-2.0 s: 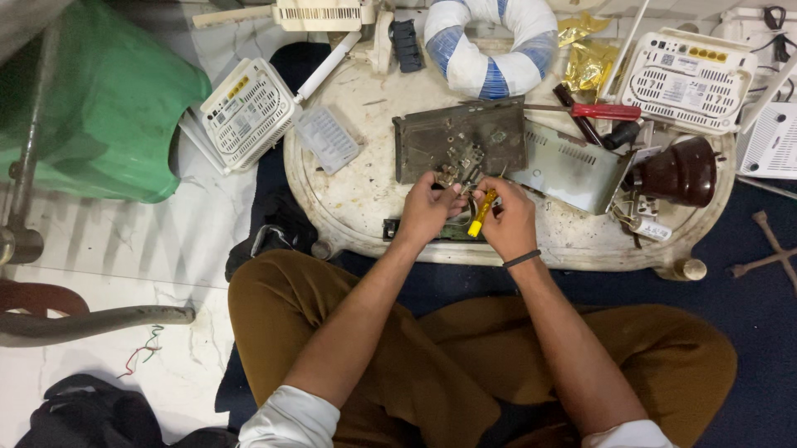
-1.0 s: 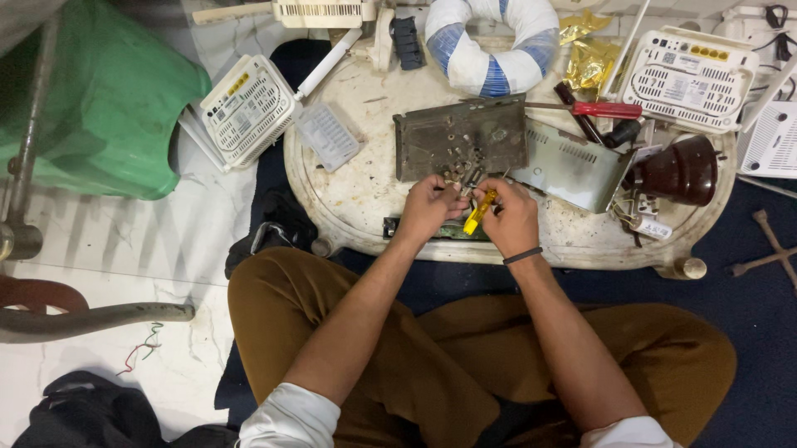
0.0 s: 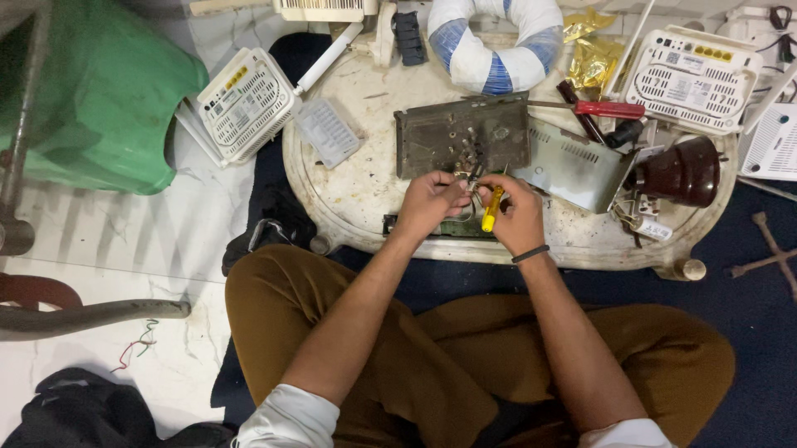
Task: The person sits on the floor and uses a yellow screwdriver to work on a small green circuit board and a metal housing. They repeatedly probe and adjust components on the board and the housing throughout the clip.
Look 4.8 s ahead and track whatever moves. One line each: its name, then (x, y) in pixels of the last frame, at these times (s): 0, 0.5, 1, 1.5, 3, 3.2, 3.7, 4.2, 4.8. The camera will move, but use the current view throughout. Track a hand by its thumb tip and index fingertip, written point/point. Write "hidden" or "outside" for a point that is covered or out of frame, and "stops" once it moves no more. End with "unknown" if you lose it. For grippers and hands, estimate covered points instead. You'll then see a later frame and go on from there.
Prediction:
yellow screwdriver: (493, 207) (484, 212) (488, 207) (494, 212) (521, 216) (519, 210) (512, 210) stops
small green circuit board with ports: (466, 164) (471, 169) (481, 176) (471, 171) (473, 167) stops
left hand: (463, 183)/(463, 185) (467, 182)/(467, 187) (471, 196)/(471, 161) (476, 193)/(471, 141) (461, 179)/(468, 147) (462, 180)/(467, 147) (460, 177)/(464, 138) (455, 184)/(459, 150) (458, 183)/(461, 146)

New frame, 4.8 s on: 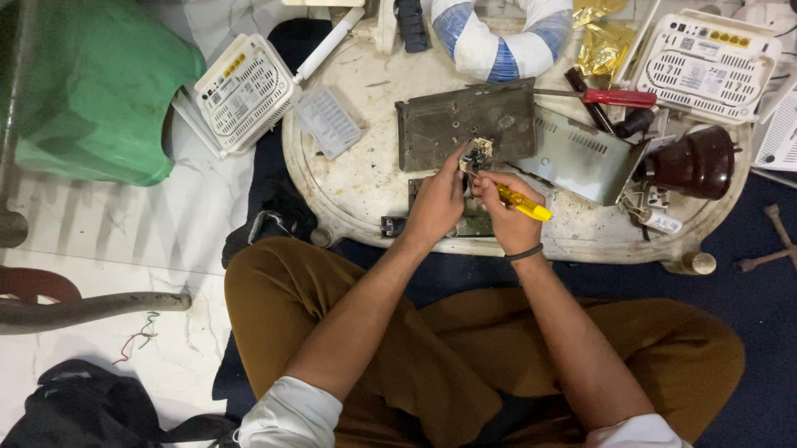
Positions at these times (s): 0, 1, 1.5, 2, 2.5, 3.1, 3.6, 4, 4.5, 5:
yellow screwdriver: (518, 200) (513, 207) (525, 195) (514, 206) (525, 196) (489, 227) (514, 206) stops
right hand: (485, 182)/(482, 173) (484, 185)/(483, 176) (491, 174)/(483, 171) (483, 183)/(478, 177) (489, 176)/(483, 170) (469, 194)/(471, 179) (484, 184)/(480, 177) stops

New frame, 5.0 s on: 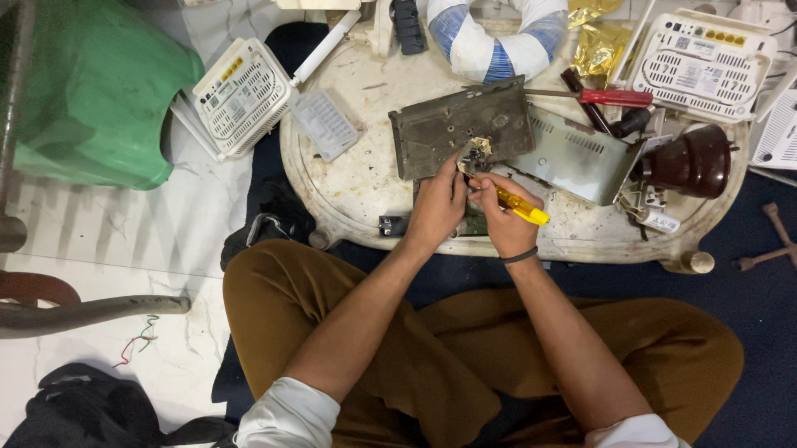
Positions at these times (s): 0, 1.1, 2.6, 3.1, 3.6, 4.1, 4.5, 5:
yellow screwdriver: (517, 204) (514, 202) (495, 177) (486, 174) (490, 178) (487, 179) stops
small green circuit board with ports: (474, 157) (474, 160) (490, 165) stops
left hand: (462, 177)/(462, 148) (461, 177)/(461, 157) (459, 196)/(475, 156) (458, 205)/(468, 175) (459, 202)/(470, 175) (470, 197)/(470, 187) (475, 192)/(468, 190) (476, 194)/(465, 189)
right hand: (485, 182)/(479, 173) (482, 182)/(476, 175) (483, 180)/(489, 173) (481, 185)/(492, 179) (484, 186)/(493, 186) (482, 187)/(492, 191) (481, 189)/(487, 184) (479, 187)/(483, 186)

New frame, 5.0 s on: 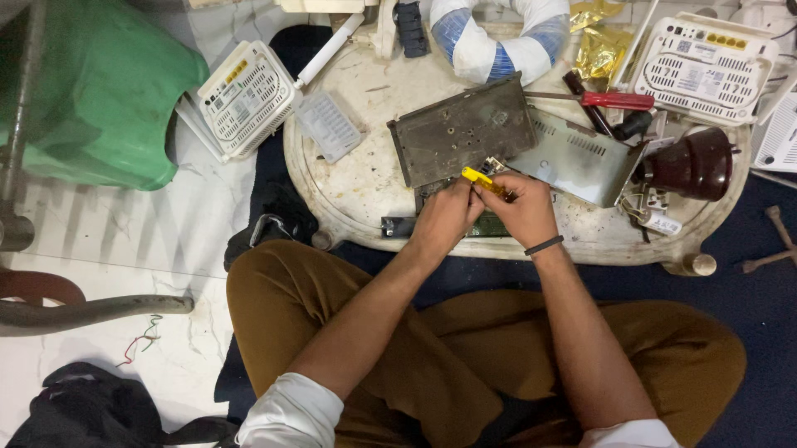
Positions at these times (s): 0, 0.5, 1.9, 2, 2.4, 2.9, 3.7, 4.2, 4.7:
yellow screwdriver: (483, 182) (491, 178) (490, 178) (488, 178) (484, 186) (484, 187) (493, 178) (484, 188) (503, 181)
small green circuit board with ports: (487, 169) (489, 172) (490, 172) (490, 173) (488, 169) (489, 170) (492, 167) (481, 170) (451, 154)
left hand: (477, 196)/(466, 192) (482, 195)/(470, 165) (475, 195)/(468, 166) (479, 195)/(468, 161) (476, 192)/(472, 153) (477, 193)/(477, 157) (473, 196)/(480, 151) (474, 203)/(488, 151) (453, 183)/(448, 127)
right hand: (480, 189)/(484, 188) (479, 188)/(482, 195) (477, 190)/(481, 199) (477, 189)/(481, 197) (483, 195)/(485, 181) (483, 191)/(490, 184) (492, 188)/(503, 184) (483, 197)/(494, 198) (494, 188)/(506, 196)

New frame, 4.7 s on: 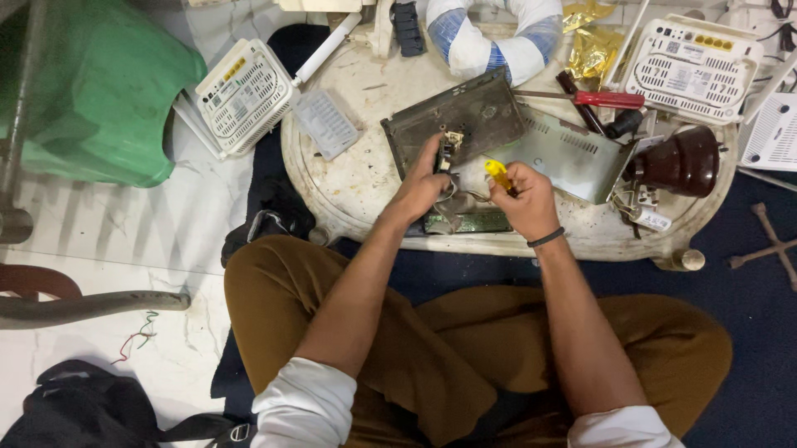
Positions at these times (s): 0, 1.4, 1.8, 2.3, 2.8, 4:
yellow screwdriver: (499, 175) (571, 149) (581, 147) (554, 161) (535, 157) (534, 157)
small square brown circuit board: (456, 204) (456, 204) (456, 204) (488, 203) (482, 192) (482, 196)
thin wire with white connector: (478, 195) (515, 171) (520, 169) (502, 173) (494, 160) (483, 150)
left hand: (450, 178)/(446, 123) (455, 170)/(427, 130) (439, 176)/(417, 119) (499, 198)/(500, 147) (481, 165)/(486, 155) (442, 132)/(452, 129)
right hand: (490, 182)/(502, 190) (554, 161)/(545, 156) (560, 162)/(553, 157) (524, 172)/(528, 163) (505, 170)/(507, 161) (512, 168)/(514, 159)

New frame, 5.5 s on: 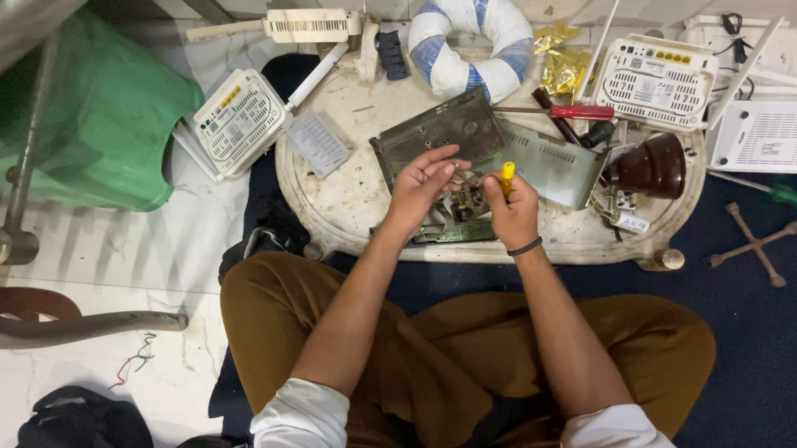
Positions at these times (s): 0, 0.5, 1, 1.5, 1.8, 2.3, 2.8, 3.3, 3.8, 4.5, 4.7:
yellow screwdriver: (507, 178) (506, 178) (499, 182) (510, 185) (497, 187) (483, 195) (483, 194) (484, 196) (482, 197) (466, 209) (471, 202)
thin wire with white connector: (471, 175) (470, 176) (464, 173) (476, 175) (472, 178) (469, 178) (470, 178) (469, 178) (469, 183) (454, 181) (455, 180)
left hand: (449, 168)/(457, 149) (455, 179)/(459, 157) (449, 172)/(454, 153) (463, 183)/(470, 165) (465, 187)/(469, 171) (463, 186)/(468, 171) (460, 186)/(466, 169) (458, 180)/(466, 172) (460, 190)/(465, 185) (449, 177)/(453, 173) (449, 177)/(456, 172)
right hand: (488, 180)/(483, 183) (487, 178)/(487, 178) (481, 182)/(479, 183) (490, 177)/(492, 174) (491, 182)/(490, 169) (487, 192)/(480, 177) (488, 192)/(482, 175) (489, 192)/(476, 174) (489, 195)/(476, 178) (472, 204)/(460, 181) (473, 201)/(464, 177)

